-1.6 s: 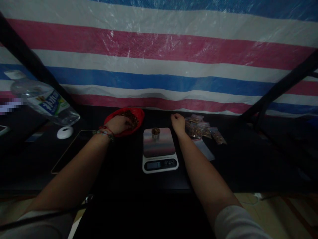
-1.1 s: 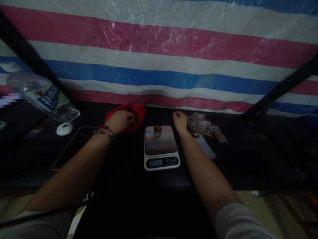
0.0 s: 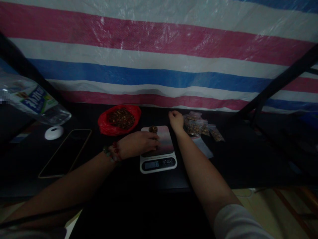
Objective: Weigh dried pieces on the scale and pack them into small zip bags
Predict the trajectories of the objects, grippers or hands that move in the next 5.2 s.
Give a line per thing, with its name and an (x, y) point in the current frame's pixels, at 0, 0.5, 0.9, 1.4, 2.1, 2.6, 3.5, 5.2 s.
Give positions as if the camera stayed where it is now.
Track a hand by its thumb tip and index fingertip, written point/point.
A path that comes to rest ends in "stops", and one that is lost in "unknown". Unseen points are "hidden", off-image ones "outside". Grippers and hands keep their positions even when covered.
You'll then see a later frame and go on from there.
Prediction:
left hand: (156, 149)/(158, 148) (147, 142)/(146, 142) (149, 148)/(147, 147) (122, 120)/(122, 120) (127, 126)/(129, 125) (123, 124)/(127, 122) (122, 117)/(125, 117) (123, 117)/(124, 117)

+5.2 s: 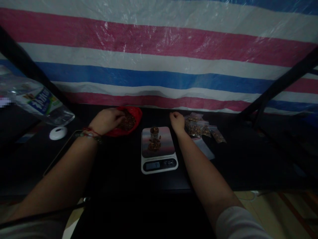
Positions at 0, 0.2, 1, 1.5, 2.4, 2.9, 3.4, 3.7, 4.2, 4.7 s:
left hand: (125, 118)/(126, 117) (126, 124)/(126, 125) (127, 122)/(129, 121) (156, 149)/(161, 150) (130, 116)/(132, 114) (124, 119)/(127, 118) (130, 117)/(132, 116) (159, 152)/(165, 153) (158, 149)/(163, 147) (158, 156)/(158, 156)

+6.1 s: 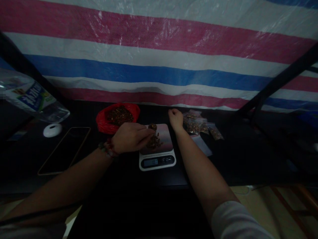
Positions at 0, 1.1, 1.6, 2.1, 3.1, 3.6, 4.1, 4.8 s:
small clear zip bag: (202, 145) (202, 145) (202, 145) (202, 145) (194, 145) (162, 135) (140, 122) (143, 124)
left hand: (151, 137)/(151, 134) (140, 134)/(138, 134) (129, 147)/(128, 149) (136, 134)/(133, 137) (144, 130)/(140, 133) (144, 141)/(153, 123) (134, 127)/(137, 125) (138, 129)/(141, 127)

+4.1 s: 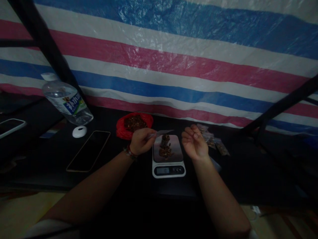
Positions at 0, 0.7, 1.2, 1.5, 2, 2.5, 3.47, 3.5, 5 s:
small clear zip bag: (161, 133) (164, 135) (167, 134) (171, 132) (170, 131) (171, 134) (169, 132) (170, 132) (167, 142)
left hand: (155, 136)/(156, 135) (158, 138)/(160, 137) (161, 139)/(162, 138) (165, 147)/(167, 141) (164, 145)/(167, 145) (166, 146)/(168, 144) (169, 148)/(168, 143) (169, 148)/(168, 143) (167, 151)/(170, 142)
right hand: (193, 135)/(193, 129) (185, 141)/(185, 139) (180, 143)/(182, 143) (170, 149)/(168, 138) (167, 148)/(165, 135) (168, 147)/(163, 138) (170, 146)/(170, 147) (170, 146)/(170, 147) (167, 146)/(165, 139)

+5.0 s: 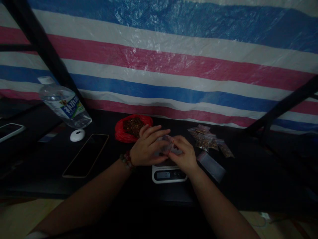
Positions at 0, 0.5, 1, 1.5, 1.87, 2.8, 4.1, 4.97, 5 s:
small clear cup: (166, 143) (166, 143) (167, 141) (168, 140) (166, 139) (189, 133) (185, 136) stops
small clear zip bag: (167, 144) (154, 137) (155, 136) (158, 141) (158, 142) (148, 135) (154, 136) (159, 144) (159, 144)
left hand: (167, 154)/(169, 145) (159, 145)/(159, 130) (161, 142)/(159, 130) (167, 149)/(165, 134) (167, 150)/(165, 136) (149, 129)/(149, 122) (160, 140)/(160, 127) (164, 150)/(168, 138) (164, 149)/(167, 139)
right hand: (167, 149)/(165, 141) (179, 134)/(178, 128) (167, 145)/(167, 136) (168, 144)/(169, 136) (170, 143)/(169, 130) (183, 134)/(186, 128) (166, 150)/(161, 150) (163, 144)/(159, 142) (163, 144)/(159, 142)

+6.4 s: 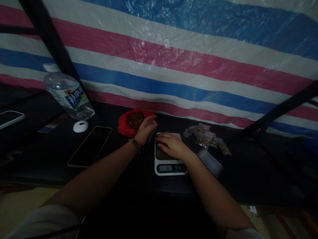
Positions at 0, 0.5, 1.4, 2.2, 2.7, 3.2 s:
small clear zip bag: (152, 131) (152, 131) (153, 129) (161, 137) (162, 139) (159, 133)
portion of brown dried pieces: hidden (165, 149) (169, 144) (173, 139) (166, 139) hidden
left hand: (156, 126)/(156, 118) (158, 127)/(158, 119) (160, 129)/(161, 121) (165, 144)/(169, 130) (166, 144)/(170, 135) (165, 137)/(167, 126)
right hand: (160, 144)/(154, 141) (166, 148)/(162, 149) (169, 148)/(165, 142) (170, 138)/(167, 138) (167, 137)/(164, 136) (176, 133)/(171, 130)

